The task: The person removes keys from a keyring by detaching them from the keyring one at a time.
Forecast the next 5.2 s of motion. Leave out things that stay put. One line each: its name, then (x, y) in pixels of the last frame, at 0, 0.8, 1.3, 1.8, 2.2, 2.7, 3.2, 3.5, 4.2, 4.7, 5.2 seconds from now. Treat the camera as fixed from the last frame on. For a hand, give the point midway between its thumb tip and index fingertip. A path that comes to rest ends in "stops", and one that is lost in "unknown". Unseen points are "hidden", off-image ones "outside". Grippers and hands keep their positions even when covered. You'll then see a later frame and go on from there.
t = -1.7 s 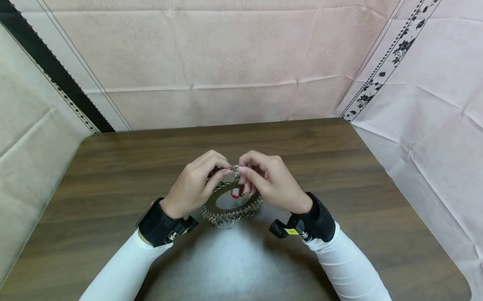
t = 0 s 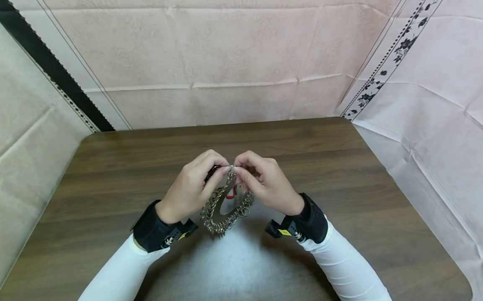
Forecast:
large metal keyring disc with many small rings: (226, 203) (229, 204) (231, 197) (233, 195) (232, 196) (232, 196) (232, 198) (234, 198) (236, 199) (237, 199) (239, 195)
key with black tag: (212, 172) (210, 173) (209, 173) (205, 166) (203, 160) (196, 161) (191, 164) (190, 168) (188, 167) (187, 167) hidden
left hand: (227, 170) (225, 171) (225, 172) (215, 161) (203, 152) (192, 152) (185, 158) (184, 165) (218, 167) (232, 178) (223, 168)
right hand: (233, 171) (235, 168) (244, 159) (245, 160) (242, 162) (241, 164) (241, 164) (241, 163) (243, 161) (244, 160) (247, 157)

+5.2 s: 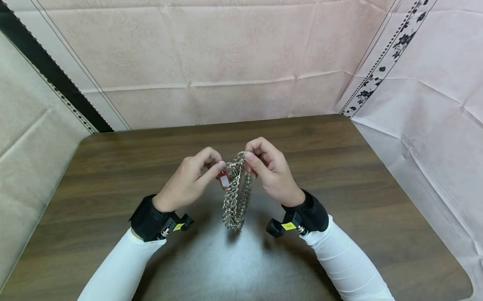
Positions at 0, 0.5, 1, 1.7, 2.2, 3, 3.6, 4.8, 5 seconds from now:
large metal keyring disc with many small rings: (237, 194) (234, 194) (229, 191) (233, 194) (239, 199) (236, 205) (234, 208) (230, 209) (229, 208)
key with red tag: (223, 179) (206, 179) (206, 179) (210, 178) (209, 176) (208, 171) (208, 172) (209, 173) (205, 175)
left hand: (221, 167) (214, 158) (214, 159) (219, 164) (225, 168) stops

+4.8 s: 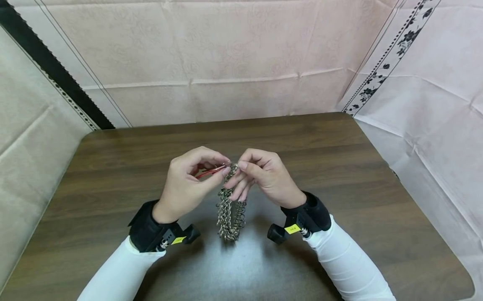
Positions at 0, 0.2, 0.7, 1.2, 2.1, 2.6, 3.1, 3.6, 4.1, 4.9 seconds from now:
large metal keyring disc with many small rings: (232, 207) (230, 207) (229, 207) (226, 202) (225, 203) (228, 199) (234, 194) (232, 194) (231, 196) (228, 201)

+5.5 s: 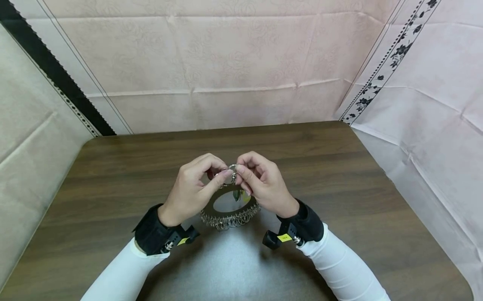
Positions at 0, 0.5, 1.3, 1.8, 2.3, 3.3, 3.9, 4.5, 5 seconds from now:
large metal keyring disc with many small rings: (230, 203) (231, 201) (232, 206) (230, 203) (230, 201) (228, 172) (233, 172) stops
key with red tag: hidden hidden hidden hidden hidden hidden hidden (189, 152) (189, 169)
left hand: (227, 175) (230, 173) (229, 175) (228, 175) (229, 172) (223, 143) (216, 147) (202, 152) (194, 154)
right hand: (236, 170) (238, 168) (235, 176) (236, 171) (237, 168) (229, 142) (237, 141) stops

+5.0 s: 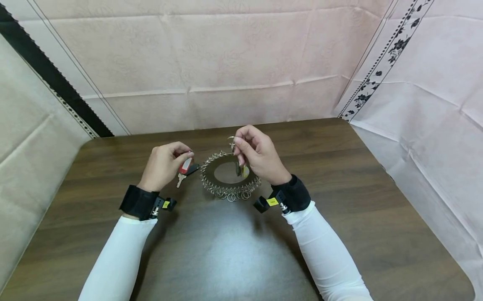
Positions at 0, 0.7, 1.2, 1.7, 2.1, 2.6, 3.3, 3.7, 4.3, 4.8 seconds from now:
large metal keyring disc with many small rings: (230, 174) (233, 177) (235, 178) (237, 178) (233, 178) (232, 183) (228, 184) stops
key with red tag: (184, 169) (191, 179) (193, 181) (195, 185) stops
left hand: (190, 154) (195, 169) (193, 172) (193, 176) (209, 159) (220, 168) (213, 157) (208, 153) stops
right hand: (234, 142) (238, 140) (237, 142) (237, 143) (235, 144) (233, 146) (232, 147) (228, 152) (224, 160) (219, 177)

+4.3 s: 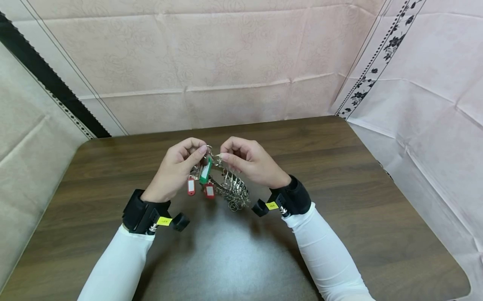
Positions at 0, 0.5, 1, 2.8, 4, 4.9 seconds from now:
large metal keyring disc with many small rings: (227, 182) (224, 182) (218, 187) (220, 193) stops
left hand: (205, 150) (204, 149) (206, 151) (214, 157) (213, 156) (211, 153)
right hand: (221, 158) (217, 176) (216, 156) (219, 158) stops

